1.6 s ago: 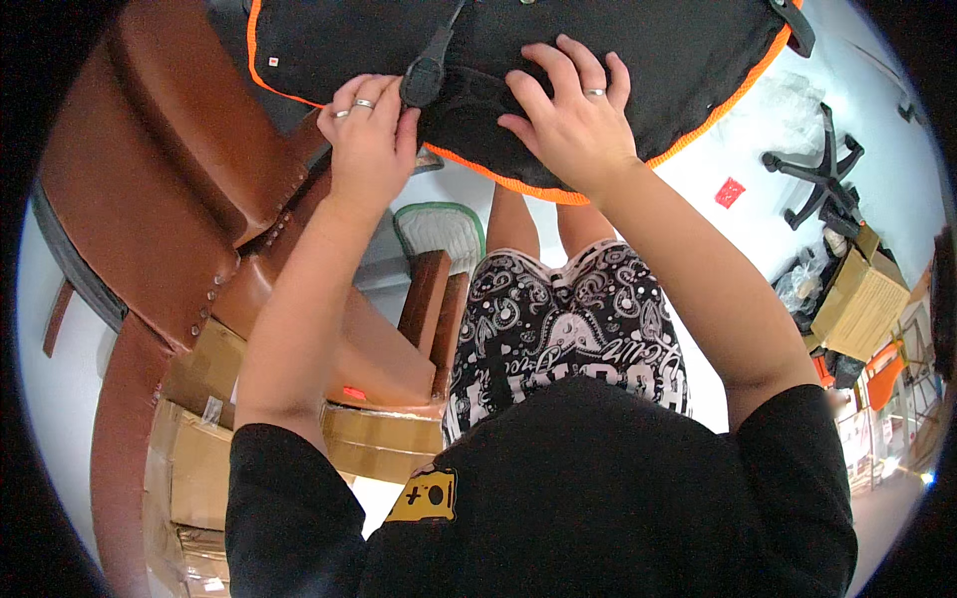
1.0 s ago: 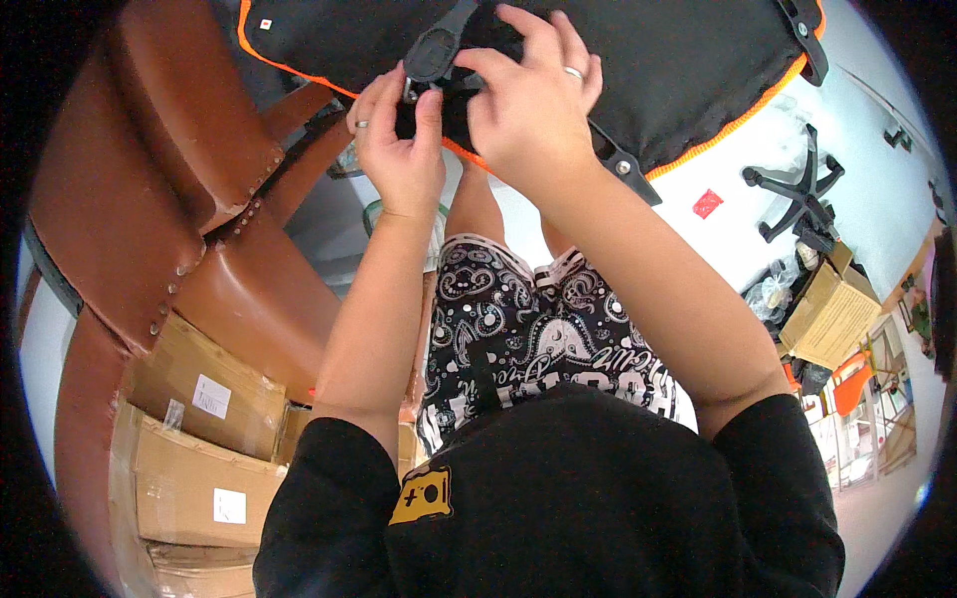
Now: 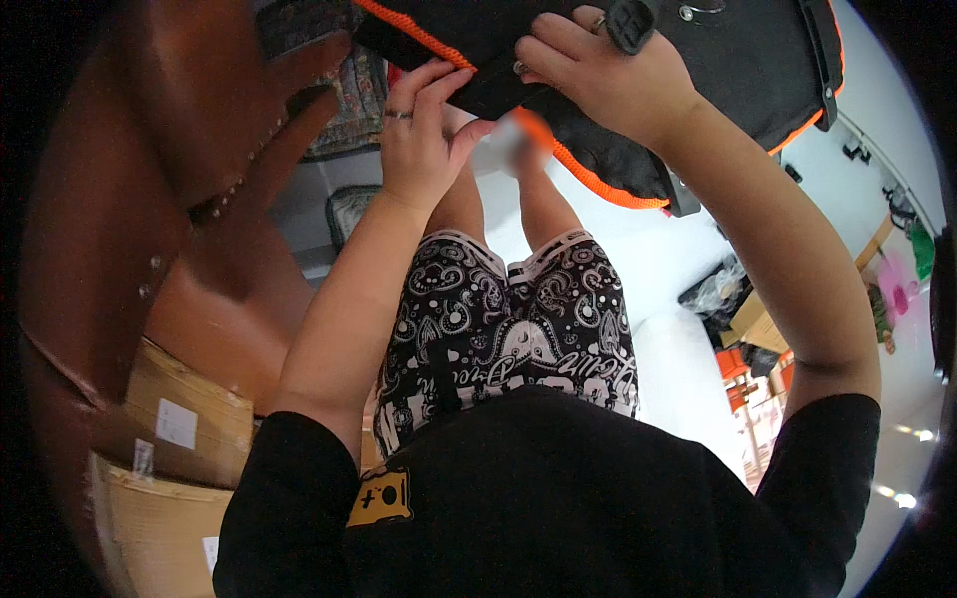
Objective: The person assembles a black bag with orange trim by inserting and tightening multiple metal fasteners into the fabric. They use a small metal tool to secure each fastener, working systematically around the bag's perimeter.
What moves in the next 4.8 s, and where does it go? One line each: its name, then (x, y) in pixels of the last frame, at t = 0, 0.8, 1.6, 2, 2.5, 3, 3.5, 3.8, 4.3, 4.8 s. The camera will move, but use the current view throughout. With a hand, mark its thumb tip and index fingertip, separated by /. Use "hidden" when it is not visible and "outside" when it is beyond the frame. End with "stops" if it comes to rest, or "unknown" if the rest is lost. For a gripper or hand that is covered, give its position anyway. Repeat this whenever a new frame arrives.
black chair seat with orange trim: (658, 52) (749, 8) (753, 38) (716, 28) outside outside outside outside outside outside
small metal hex key: (523, 69) outside (712, 5) outside outside (572, 13) outside outside (505, 4) (528, 10)
left hand: (499, 128)/(466, 74) outside outside (514, 16)/outside (438, 31)/outside (429, 47)/outside (407, 56)/outside (402, 42)/outside (418, 33)/outside (426, 25)/outside
right hand: (550, 78)/(545, 66) outside (736, 33)/(739, 21) (677, 24)/outside (609, 14)/outside (606, 6)/outside (490, 25)/(440, 7) (495, 16)/(471, 7) (527, 52)/(500, 27) (557, 78)/(524, 26)

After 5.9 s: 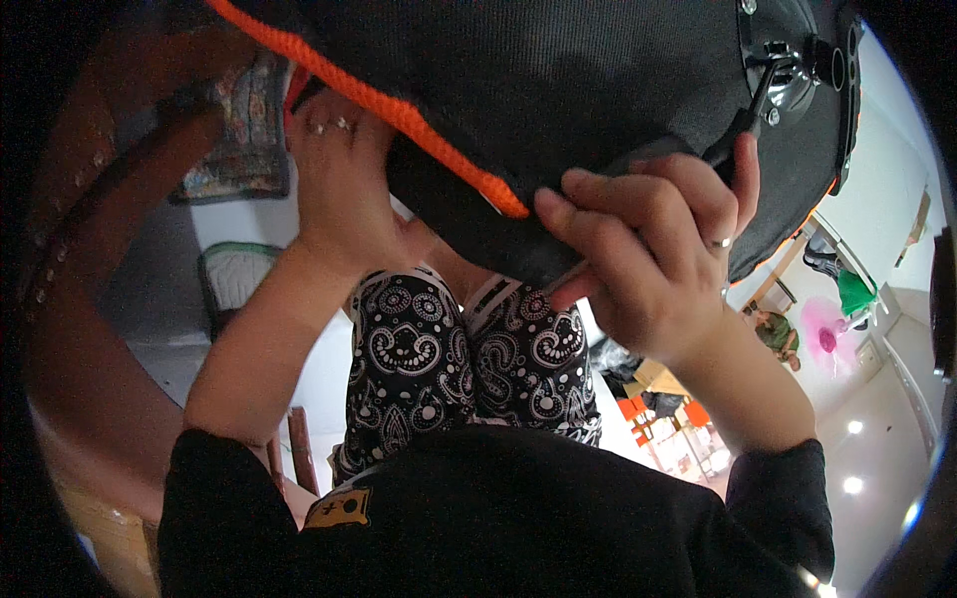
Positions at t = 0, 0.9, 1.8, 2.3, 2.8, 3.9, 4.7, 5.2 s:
black chair seat with orange trim: (628, 82) (709, 75) (691, 103) (714, 86) (714, 86) (616, 39) (634, 37) (632, 42)
small metal hex key: hidden hidden hidden hidden (607, 263) (792, 2) stops
left hand: (445, 186)/(418, 84) (554, 227)/(577, 144) (567, 187)/(587, 159) (560, 196)/(528, 199) (600, 295)/(598, 274) unknown
right hand: (543, 281)/(550, 205) (592, 199)/(621, 116) (638, 193)/(681, 171) (638, 217)/(676, 200) (591, 305)/(593, 260) (796, 12)/(793, 4) (793, 4)/outside (801, 1)/outside

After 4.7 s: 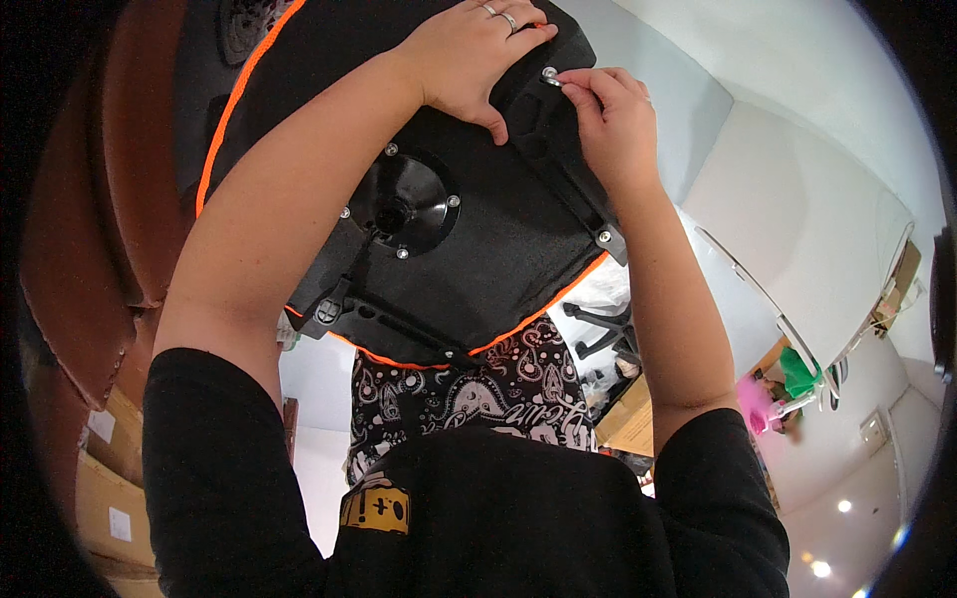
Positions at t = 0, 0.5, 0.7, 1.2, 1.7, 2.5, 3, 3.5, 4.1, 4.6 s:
black chair seat with orange trim: (419, 187) (424, 189) (424, 188) (425, 186) (429, 186) (425, 188) (422, 188) (408, 169) (389, 181) (381, 195)
small metal hex key: (558, 82) (570, 75) (570, 73) (570, 72) (579, 75) (583, 80) (582, 96) (598, 97) hidden hidden
right hand: (564, 85)/(560, 77) (576, 74)/(571, 68) (582, 65)/(577, 60) (572, 75)/(583, 66) (566, 79)/(600, 72) (604, 104)/(601, 88) (585, 92)/(536, 76) (606, 102)/(561, 99) (569, 117)/(565, 106) (550, 147)/(541, 126)

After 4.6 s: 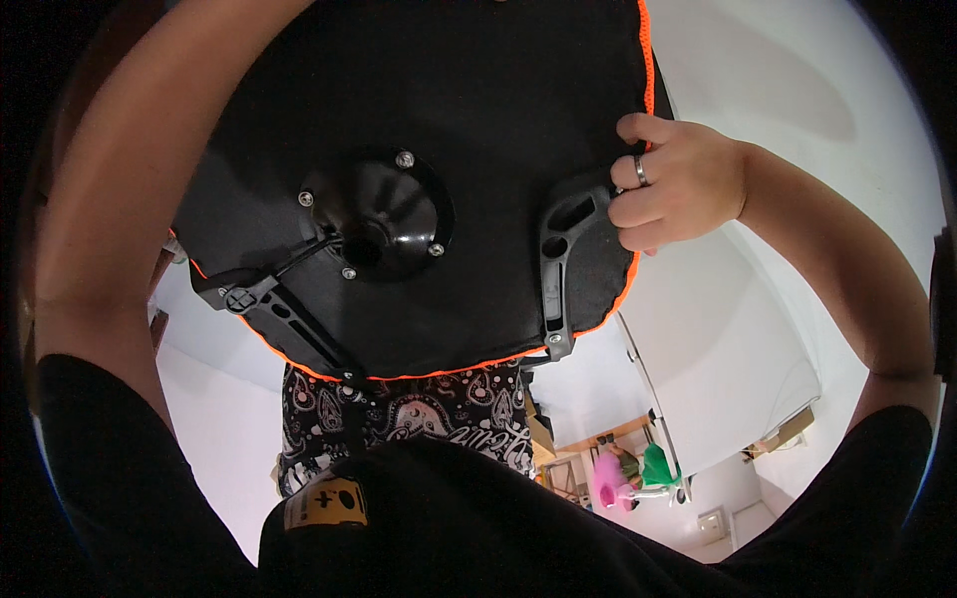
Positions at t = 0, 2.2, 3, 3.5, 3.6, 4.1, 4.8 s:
black chair seat with orange trim: (404, 172) hidden (455, 165) (573, 187) (573, 186) (558, 143) (574, 190)
right hand: (629, 232)/(639, 217) (686, 184)/(705, 200) (680, 177)/(637, 179) (661, 287)/(631, 268) (643, 297)/(614, 277) (566, 291)/(530, 268) (522, 303)/(513, 291)

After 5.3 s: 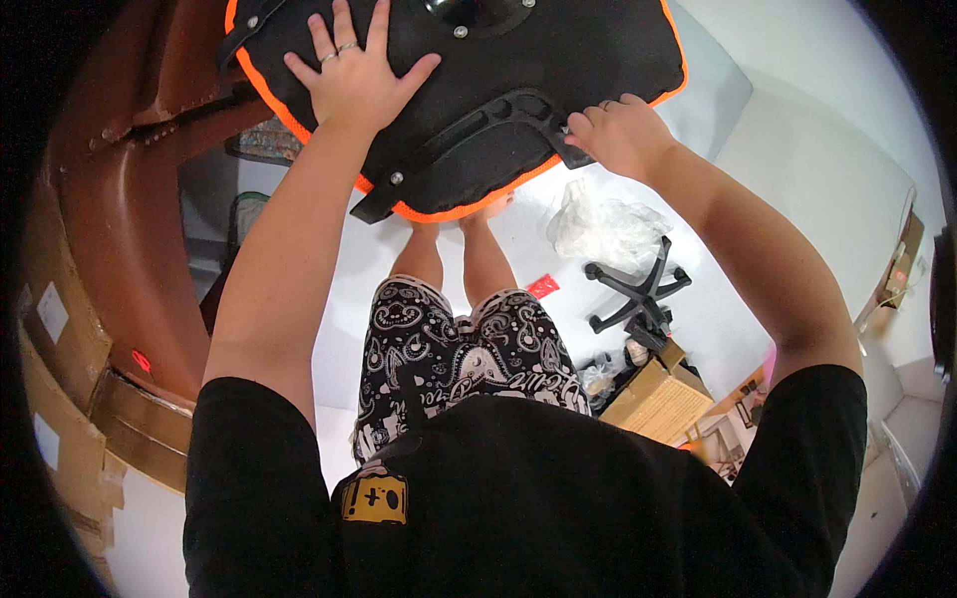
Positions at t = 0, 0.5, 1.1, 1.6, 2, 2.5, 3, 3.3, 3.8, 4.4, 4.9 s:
black chair seat with orange trim: (464, 60) (531, 79) (491, 84) (452, 80) (444, 87) (463, 94) (501, 76) (464, 65) (415, 59) (416, 34) (413, 20)
small metal hex key: (570, 130) (588, 141) (607, 153) (576, 140) (547, 129) (506, 116) (521, 58) (508, 50) (486, 38) (459, 25) (471, 22)
left hand: (430, 64)/(383, 2) (507, 52)/outside (456, 57)/outside (481, 207)/(470, 121) (461, 188)/(450, 120) (454, 161)/(429, 95) (477, 92)/(453, 44) (441, 80)/(407, 35) (393, 92)/(344, 43) (387, 77)/(341, 33) (390, 73)/(343, 24)
right hand: (573, 149)/(586, 138) (619, 140)/(623, 159) (608, 174)/(606, 144) (556, 198)/(538, 181) (522, 199)/(516, 179) (459, 119)/(484, 108) (508, 67)/(520, 60) (469, 53)/(449, 54) (413, 53)/(398, 51) (433, 37)/(444, 21) (446, 51)/(451, 38)

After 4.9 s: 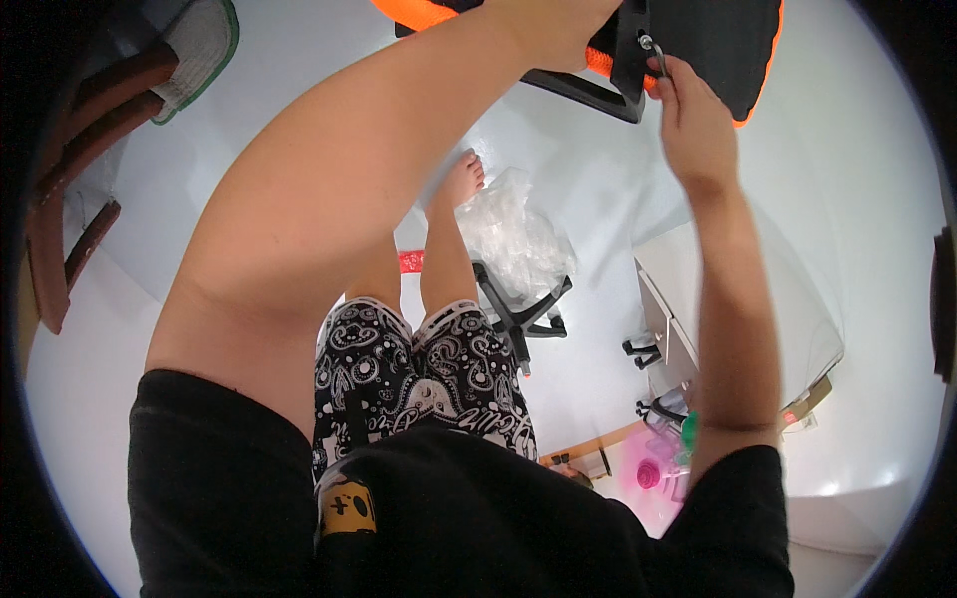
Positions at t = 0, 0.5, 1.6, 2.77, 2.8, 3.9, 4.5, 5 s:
black chair seat with orange trim: (658, 22) outside outside outside outside (671, 2) (679, 21) (665, 17)
small metal hex key: (659, 60) (663, 77) hidden (670, 77) (673, 86) (688, 82) (684, 96) (674, 124)
left hand: (582, 33)/outside (565, 39)/outside (585, 47)/outside (603, 34)/outside (602, 35)/outside (625, 38)/outside (621, 44)/outside (631, 48)/outside
right hand: (646, 73)/(655, 65) (681, 104)/(682, 73) (643, 20)/(649, 26) (667, 82)/(667, 87) (670, 93)/(670, 92) (691, 53)/(696, 37) (671, 97)/(699, 112) (661, 140)/(678, 138)

